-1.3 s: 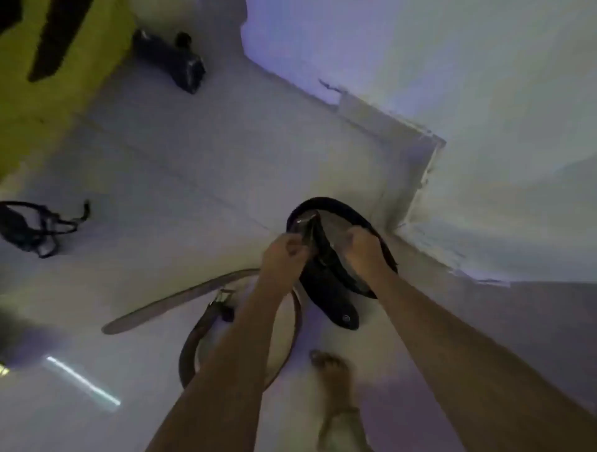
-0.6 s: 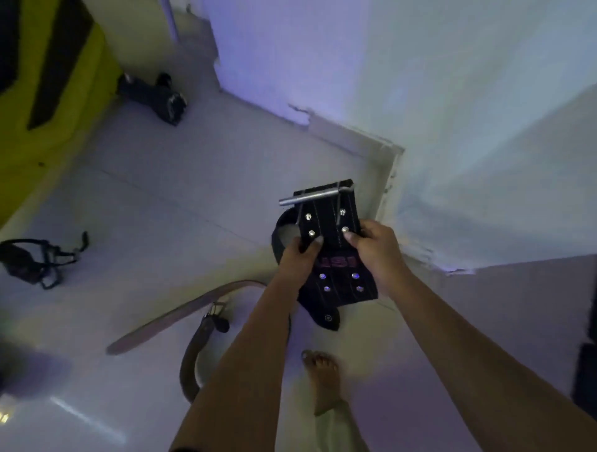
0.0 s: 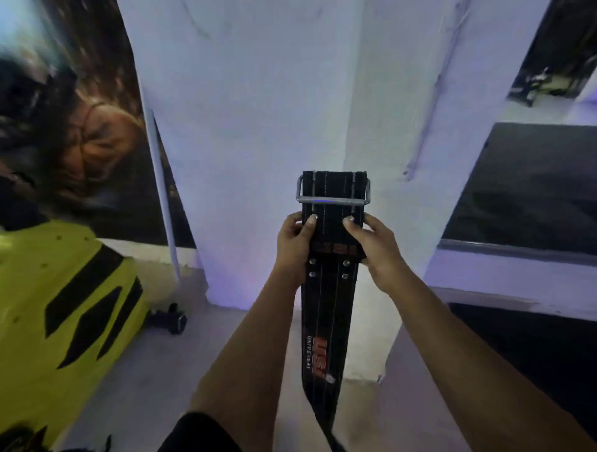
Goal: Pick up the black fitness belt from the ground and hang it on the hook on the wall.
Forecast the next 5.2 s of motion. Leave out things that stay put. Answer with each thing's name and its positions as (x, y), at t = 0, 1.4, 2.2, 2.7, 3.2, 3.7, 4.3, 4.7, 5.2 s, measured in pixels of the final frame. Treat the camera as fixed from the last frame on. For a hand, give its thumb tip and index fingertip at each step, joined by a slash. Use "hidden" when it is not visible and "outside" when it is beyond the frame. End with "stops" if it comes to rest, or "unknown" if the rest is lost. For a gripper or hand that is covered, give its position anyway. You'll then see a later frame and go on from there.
black USI weightlifting belt: (326, 322) outside outside outside outside outside outside outside outside
left hand: (314, 219)/(317, 218) outside outside (548, 160)/(544, 129) (564, 135)/(561, 117) outside outside unknown
right hand: (341, 221)/(341, 214) outside unknown

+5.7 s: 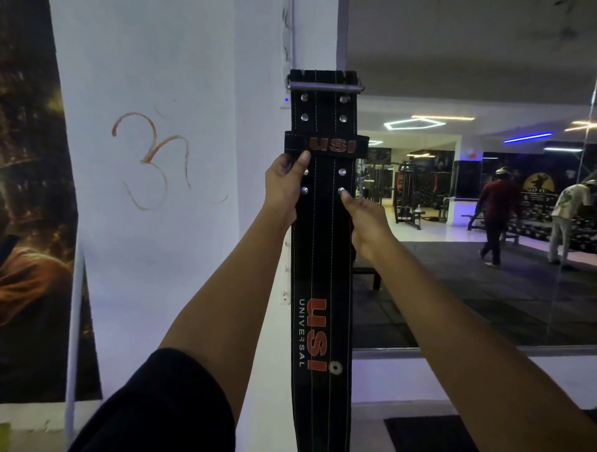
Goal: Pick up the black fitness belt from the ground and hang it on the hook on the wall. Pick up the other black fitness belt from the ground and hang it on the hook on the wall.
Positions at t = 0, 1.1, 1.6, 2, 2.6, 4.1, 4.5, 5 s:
black USI weightlifting belt: (322, 294) (317, 244) (296, 221) (295, 201) (299, 199) (269, 231) stops
left hand: (307, 154)/(309, 154) (287, 110)/(280, 97) (273, 106)/(276, 108) (271, 86)/(274, 89) (268, 89)/(271, 86) (207, 363)/(215, 361) outside outside
right hand: (338, 191)/(335, 198) (327, 114)/(332, 101) (310, 116)/(313, 107) (311, 86)/(304, 96) (307, 89)/(304, 89) (240, 347)/(239, 348) outside outside

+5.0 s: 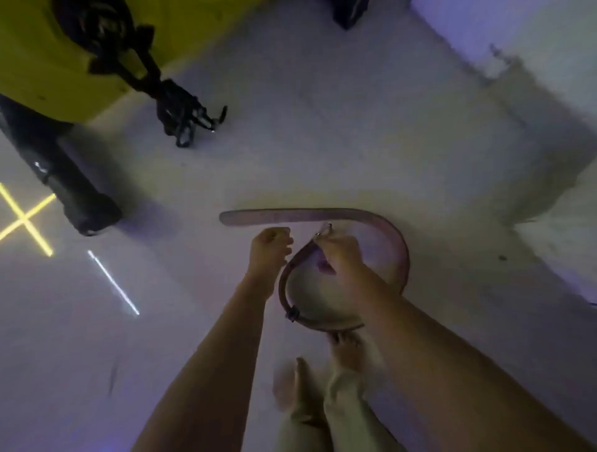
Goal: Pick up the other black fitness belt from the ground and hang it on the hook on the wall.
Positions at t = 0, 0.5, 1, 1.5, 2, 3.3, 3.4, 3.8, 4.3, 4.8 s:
black Rishi Fitness leather belt: (403, 275) (389, 287) outside hidden hidden hidden hidden hidden hidden hidden
left hand: (285, 232)/(290, 232) (286, 252)/(288, 252) outside unknown
right hand: (312, 236)/(317, 245) (308, 250)/(311, 249) outside unknown

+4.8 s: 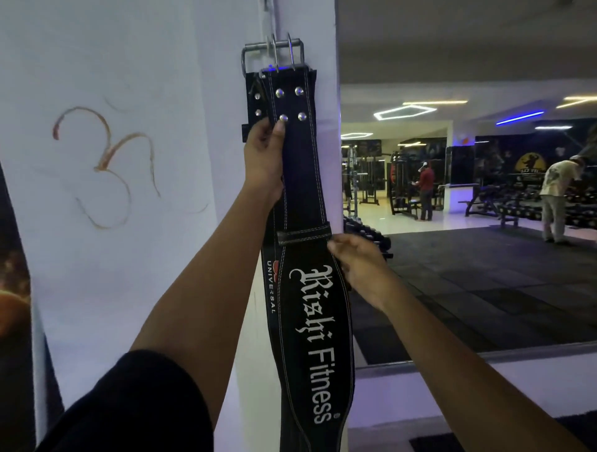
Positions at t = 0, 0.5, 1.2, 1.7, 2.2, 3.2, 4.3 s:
black Rishi Fitness leather belt: (313, 298) (308, 299) (301, 298) (307, 303) (309, 289) (285, 258) (292, 192)
left hand: (282, 125)/(280, 125) (283, 141)/(282, 131) (295, 247)/(301, 246) (297, 294)/(302, 281) (280, 163)/(284, 155) (259, 95)/(267, 81) (251, 31)/(251, 34)
right hand: (327, 250)/(324, 242) (299, 154)/(292, 154) (303, 141)/(300, 137) (305, 142)/(307, 138) (311, 137)/(308, 128) (287, 74)/(282, 84) (282, 27)/(287, 28)

